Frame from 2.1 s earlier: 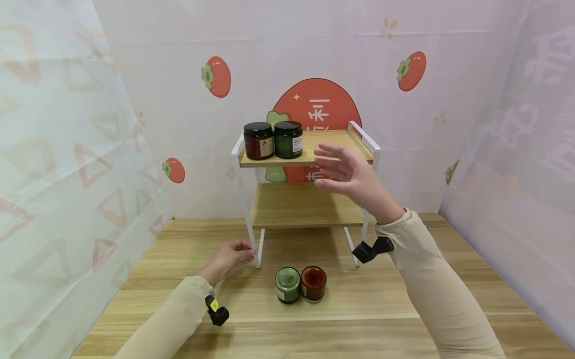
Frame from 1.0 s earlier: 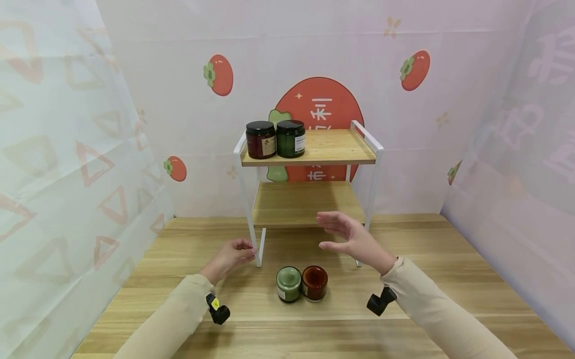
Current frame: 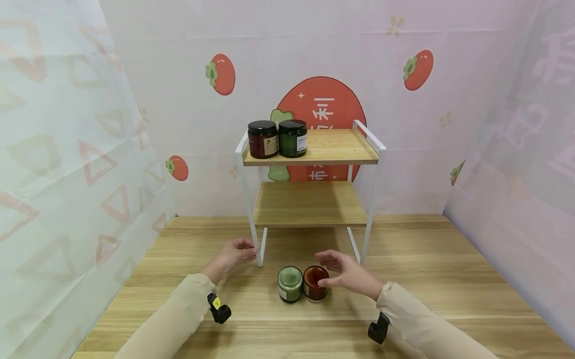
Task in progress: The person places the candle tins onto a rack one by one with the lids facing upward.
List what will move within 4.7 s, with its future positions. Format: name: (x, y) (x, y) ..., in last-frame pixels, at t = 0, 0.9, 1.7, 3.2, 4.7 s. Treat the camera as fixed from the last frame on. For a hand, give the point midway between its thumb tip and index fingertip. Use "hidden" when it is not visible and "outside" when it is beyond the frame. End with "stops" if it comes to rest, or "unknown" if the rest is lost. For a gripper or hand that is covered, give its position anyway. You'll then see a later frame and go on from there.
amber candle jar with silver lid: (315, 282) (315, 282) (316, 283) (323, 254) (325, 261)
right hand: (317, 271) (317, 284) (316, 286) (322, 258) (322, 257)

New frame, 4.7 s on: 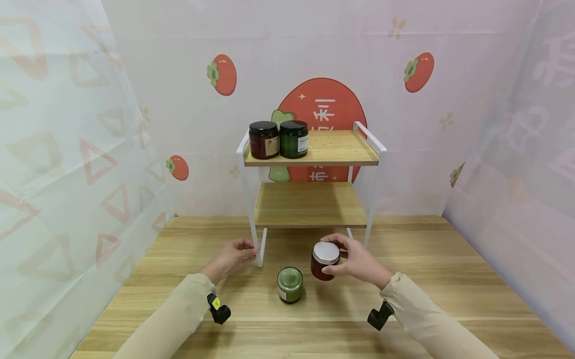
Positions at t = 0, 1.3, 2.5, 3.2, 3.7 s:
amber candle jar with silver lid: (325, 261) (341, 223) (365, 150) (345, 137) (337, 128)
right hand: (322, 258) (340, 217) (364, 138) (344, 125) (335, 116)

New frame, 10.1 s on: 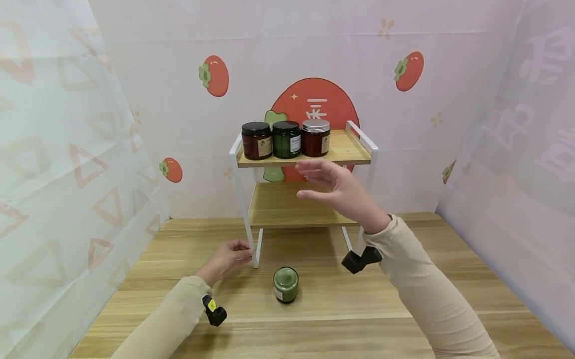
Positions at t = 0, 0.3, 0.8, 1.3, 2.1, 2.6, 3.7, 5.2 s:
light green candle jar with black lid: (286, 284) (286, 284) (286, 284) (286, 284) (286, 284) (286, 285) (287, 285) (291, 268)
right hand: (299, 181) (291, 203) (285, 232) (279, 259) (283, 276) (283, 280) (285, 289) (288, 272)

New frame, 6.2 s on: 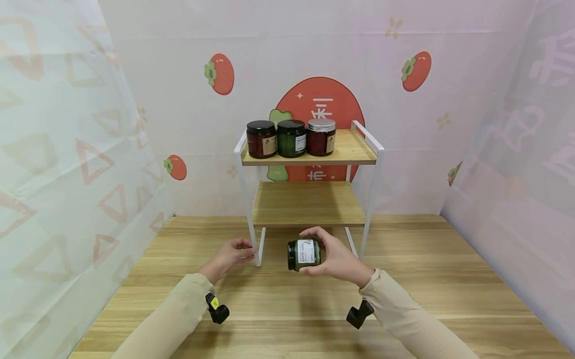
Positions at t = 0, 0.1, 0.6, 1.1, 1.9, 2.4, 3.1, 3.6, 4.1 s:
light green candle jar with black lid: (305, 254) (305, 254) (303, 258) (303, 257) (312, 237) (322, 216) (342, 177) (364, 150) (364, 136)
right hand: (300, 255) (301, 255) (301, 255) (302, 254) (311, 234) (322, 211) (344, 170) (367, 141) (367, 127)

